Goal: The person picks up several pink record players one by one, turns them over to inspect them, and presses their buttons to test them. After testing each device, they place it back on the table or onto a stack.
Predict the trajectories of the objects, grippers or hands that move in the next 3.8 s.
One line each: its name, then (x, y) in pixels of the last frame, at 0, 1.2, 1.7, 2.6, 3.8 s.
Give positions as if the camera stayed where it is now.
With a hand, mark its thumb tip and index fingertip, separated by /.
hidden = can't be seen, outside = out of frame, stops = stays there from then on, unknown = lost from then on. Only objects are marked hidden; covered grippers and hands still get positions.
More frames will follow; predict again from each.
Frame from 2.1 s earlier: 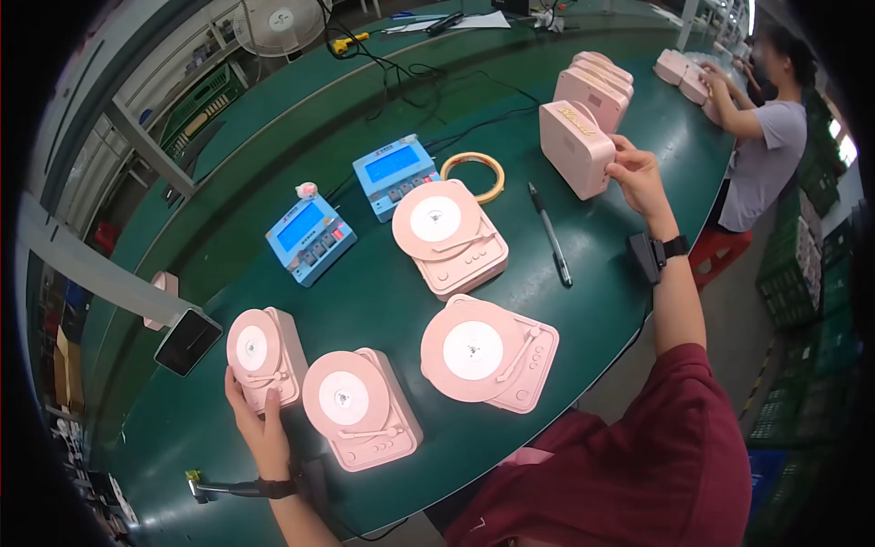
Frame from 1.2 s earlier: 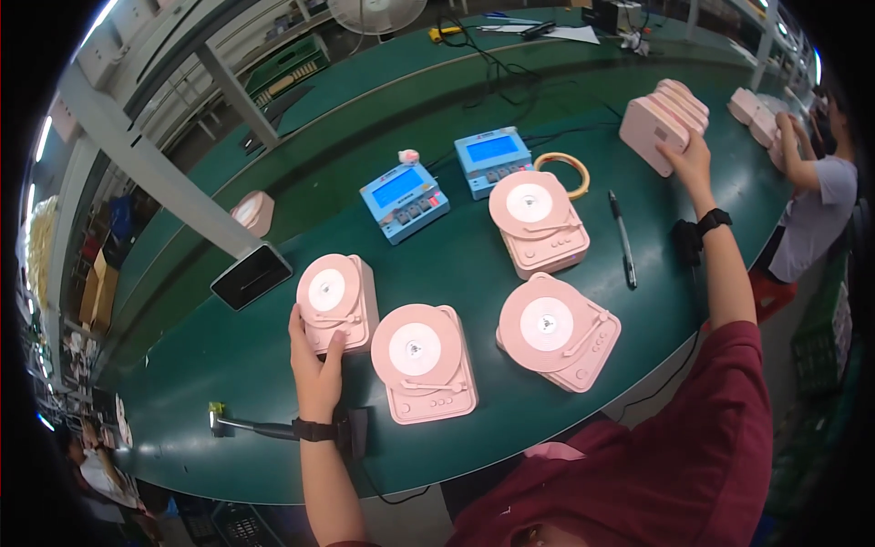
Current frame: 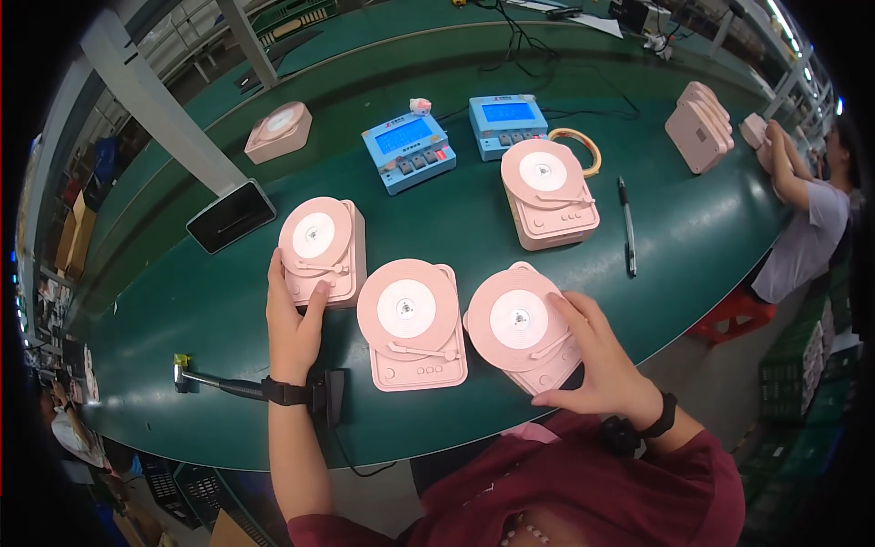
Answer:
pink record player: (278, 131) (278, 131) (278, 131) (278, 131) (258, 196)
left hand: (318, 286)/(282, 250) (321, 285)/(281, 252) (319, 286)/(281, 253) (345, 112)/(339, 66) (238, 249)/(207, 157)
right hand: (543, 397)/(560, 292) (574, 213)/(568, 163) (573, 216)/(567, 168) (565, 228)/(574, 181) (559, 348)/(531, 260)

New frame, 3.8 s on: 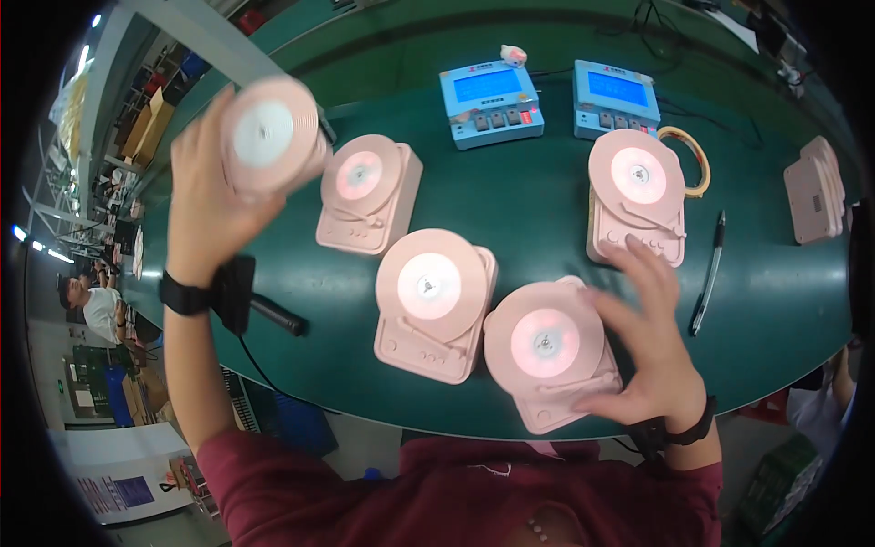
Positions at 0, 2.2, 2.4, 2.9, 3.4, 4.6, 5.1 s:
pink record player: (552, 353) (608, 321) stops
pink record player: (272, 139) (308, 218) (313, 216) (318, 210) (337, 204) hidden (333, 205)
left hand: (269, 180)/(237, 86) (280, 234)/(285, 200) (281, 231)/(287, 200) (274, 211)/(285, 196) (283, 200)/(297, 192) unknown
right hand: (579, 390)/(589, 285) (466, 396)/(449, 358) (470, 398)/(451, 358) (458, 393)/(444, 348) (445, 393)/(427, 346) (440, 381)/(426, 338) (453, 376)/(426, 338)

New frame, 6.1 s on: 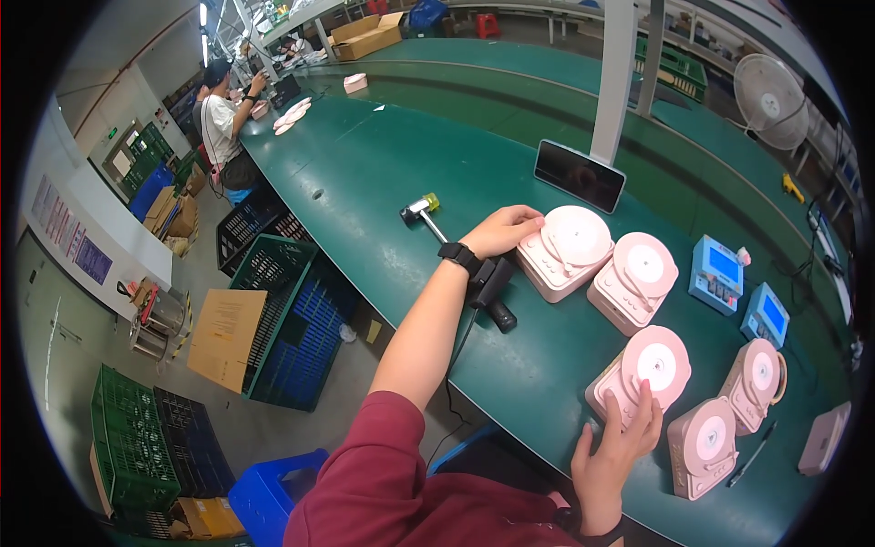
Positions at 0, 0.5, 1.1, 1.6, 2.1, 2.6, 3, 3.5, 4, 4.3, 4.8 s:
pink record player: hidden hidden (641, 375) (645, 374) (626, 443) (706, 455) (810, 450) (807, 441) (810, 441) (811, 441) (812, 452)

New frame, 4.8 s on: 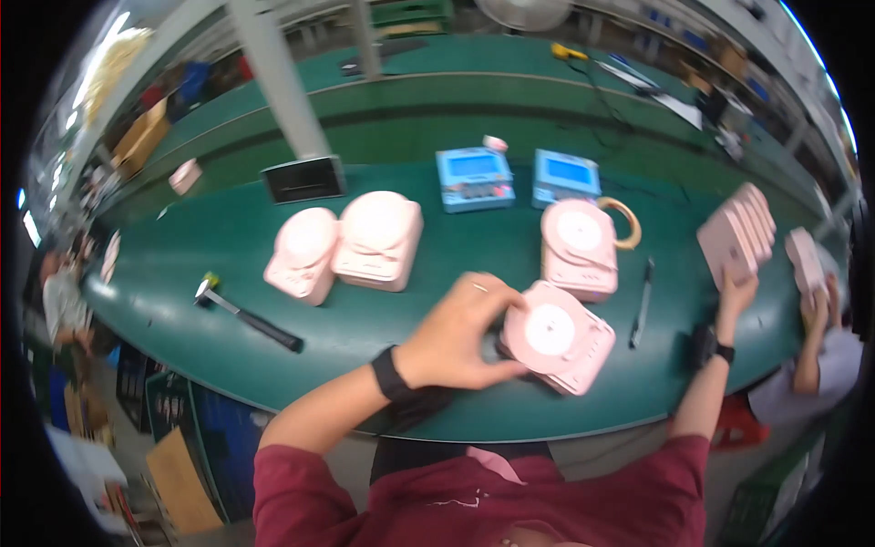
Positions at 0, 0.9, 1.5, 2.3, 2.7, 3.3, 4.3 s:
pink record player: (558, 336) (507, 314) (491, 319) (489, 316) (489, 317) (493, 314) (493, 311)
left hand: (518, 368)/(516, 316) (460, 308)/(472, 270) (429, 287)/(453, 263) (427, 273)/(451, 261) (429, 274)/(452, 261) (434, 273)/(456, 260) (425, 290)/(419, 237)
right hand: (720, 260)/(745, 259) (509, 376)/(542, 293) (518, 313)/(517, 267) (513, 347)/(520, 266) (510, 352)/(518, 269) (511, 352)/(511, 283) (494, 376)/(483, 359)

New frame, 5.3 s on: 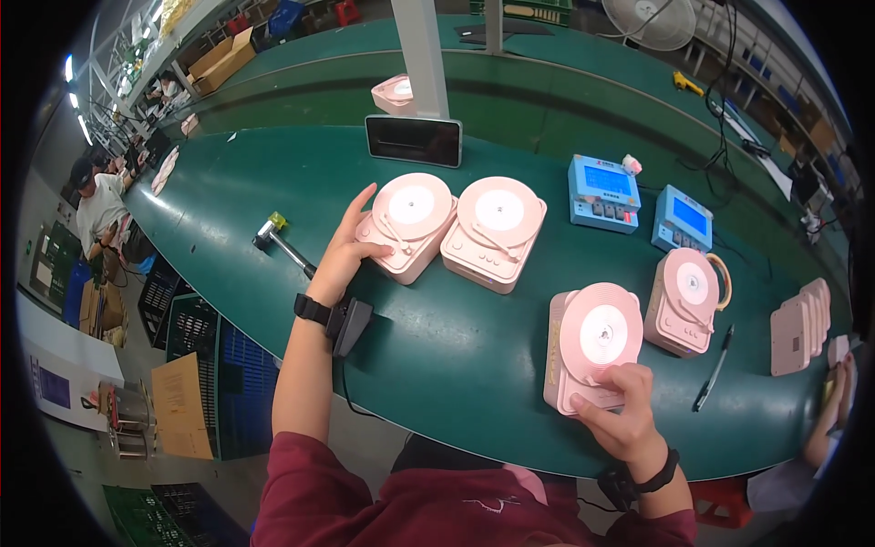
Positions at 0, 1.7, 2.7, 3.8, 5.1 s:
pink record player: (494, 232) (494, 232) (494, 232) (494, 232) (694, 311)
pink record player: (593, 349) (730, 303) (777, 336) (792, 325) (801, 326)
pink record player: (406, 226) (383, 220) (397, 216) (413, 223) (510, 230)
left hand: (392, 251)/(376, 188) (347, 231)/(361, 201) (357, 227)/(369, 195) (369, 229)/(382, 201) (677, 271)/(646, 222)
right hand: (579, 411)/(576, 403) (706, 374)/(729, 366) (775, 351)/(796, 341) (795, 339)/(814, 337) (659, 390)/(672, 391)

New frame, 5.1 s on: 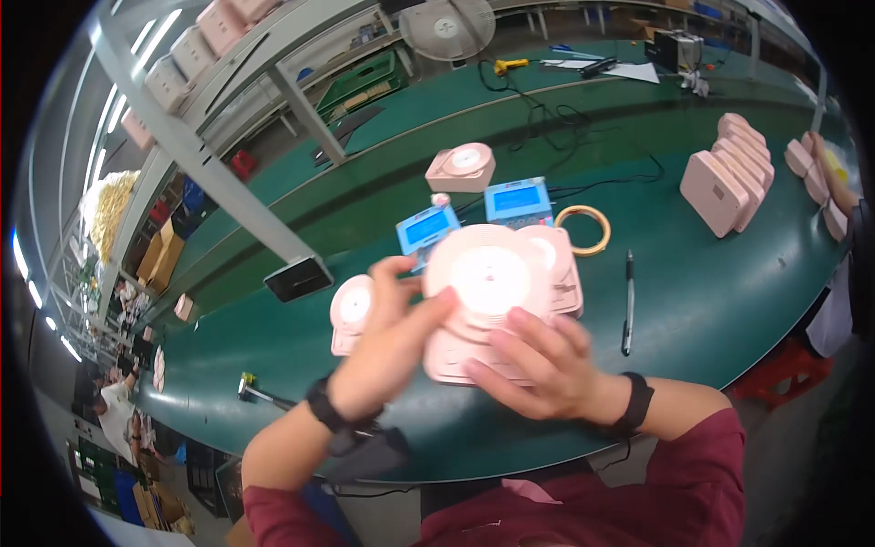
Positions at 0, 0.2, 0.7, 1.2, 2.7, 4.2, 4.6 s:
pink record player: (488, 301) (633, 226) (684, 190) (693, 195) (664, 210) stops
pink record player: (554, 268) (554, 268) (554, 268) (554, 268) (532, 283) (516, 285) (527, 285)
pink record player: (461, 167) (461, 167) (503, 158) (436, 133) (460, 326) (466, 326) (474, 326)
left hand: (437, 287)/(418, 260) (495, 167)/(468, 139) (480, 179)/(505, 137) (444, 172)/(403, 104) (430, 354)/(429, 344) (421, 354)/(419, 340) (366, 340)/(331, 304)
right hand: (501, 380)/(479, 382) (633, 253)/(658, 218) (687, 203)/(715, 191) (697, 211)/(733, 188) (567, 304)/(562, 245) (548, 341)/(537, 316) (555, 340)/(549, 318)

